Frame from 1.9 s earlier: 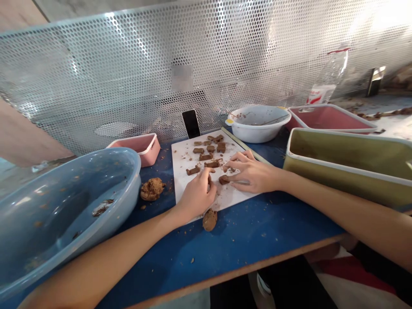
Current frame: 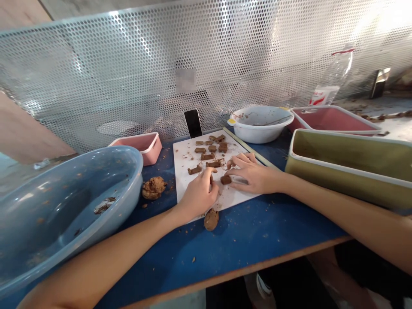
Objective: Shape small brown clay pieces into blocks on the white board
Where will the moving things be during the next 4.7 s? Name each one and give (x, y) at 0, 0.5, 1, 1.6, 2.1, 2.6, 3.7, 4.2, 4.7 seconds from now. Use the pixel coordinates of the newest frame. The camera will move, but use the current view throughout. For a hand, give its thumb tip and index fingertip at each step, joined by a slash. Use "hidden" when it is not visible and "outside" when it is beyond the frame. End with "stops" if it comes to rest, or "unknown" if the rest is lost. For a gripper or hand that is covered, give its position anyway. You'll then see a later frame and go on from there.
left hand: (212, 184)/(216, 174) (213, 184)/(217, 176) (214, 183)/(220, 185) (216, 188)/(217, 196) (215, 186)/(218, 193) (216, 188)/(218, 195) (215, 186)/(220, 190) (214, 185)/(220, 189) (212, 183)/(221, 182)
right hand: (229, 185)/(226, 179) (232, 181)/(231, 181) (235, 184)/(234, 183) (235, 192)/(232, 186) (237, 189)/(234, 185) (232, 191)/(232, 183) (232, 184)/(236, 182) (233, 179)/(237, 180) (235, 169)/(234, 171)

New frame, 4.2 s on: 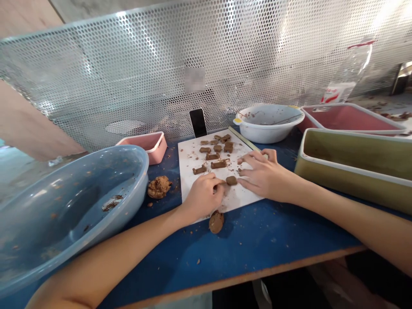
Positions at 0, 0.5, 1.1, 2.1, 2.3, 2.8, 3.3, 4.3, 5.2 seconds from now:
left hand: (219, 186)/(225, 189) (217, 183)/(226, 183) (218, 184)/(226, 184) (229, 181)/(229, 178) (228, 181)/(228, 181) (222, 177)/(220, 187) (223, 179)/(222, 186) (217, 182)/(227, 179) (218, 183)/(227, 180)
right hand: (238, 179)/(242, 180) (240, 169)/(239, 171) (238, 170)/(240, 169) (231, 182)/(230, 179) (231, 182)/(231, 179) (233, 179)/(237, 177) (235, 173)/(240, 174) (236, 179)/(232, 181) (235, 179)/(235, 178)

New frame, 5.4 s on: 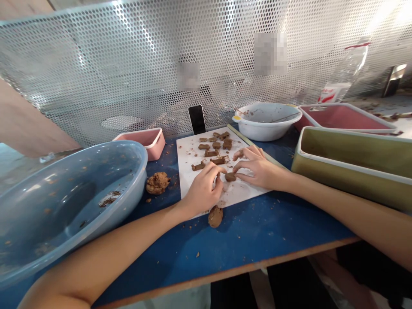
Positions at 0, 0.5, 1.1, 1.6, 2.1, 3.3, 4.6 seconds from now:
left hand: (217, 179)/(226, 176) (218, 179)/(226, 176) (218, 179)/(226, 177) (219, 179)/(228, 179) (222, 181)/(235, 180) (224, 181)/(235, 179) (223, 181)/(233, 177)

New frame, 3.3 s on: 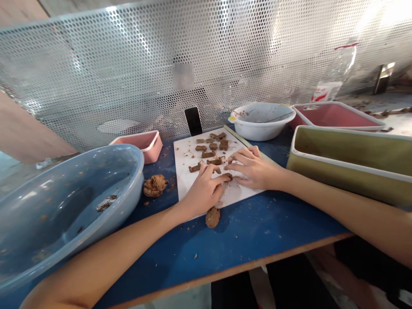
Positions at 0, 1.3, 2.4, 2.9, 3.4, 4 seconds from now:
oval brown clay lump: (212, 218) (212, 218) (212, 218) (212, 218) (214, 217) (223, 180)
left hand: (221, 182)/(232, 179) (220, 181)/(230, 178) (217, 181)/(226, 179) (212, 179)/(221, 174) (209, 176)/(218, 173) (209, 169)/(218, 167)
right hand: (234, 174)/(227, 169) (233, 175)/(226, 171) (231, 177)/(224, 172) (229, 187)/(221, 183) (222, 215)/(216, 208) (230, 181)/(228, 175)

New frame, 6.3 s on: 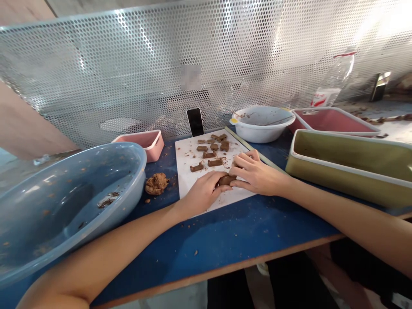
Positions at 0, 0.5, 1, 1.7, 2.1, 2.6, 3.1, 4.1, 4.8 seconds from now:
right hand: (230, 182)/(234, 178) (229, 182)/(235, 183) (231, 181)/(239, 185) (235, 168)/(236, 173) (235, 167)/(226, 162) (235, 167)/(231, 166) (241, 160)/(250, 176) (235, 166)/(233, 168) (235, 168)/(232, 169)

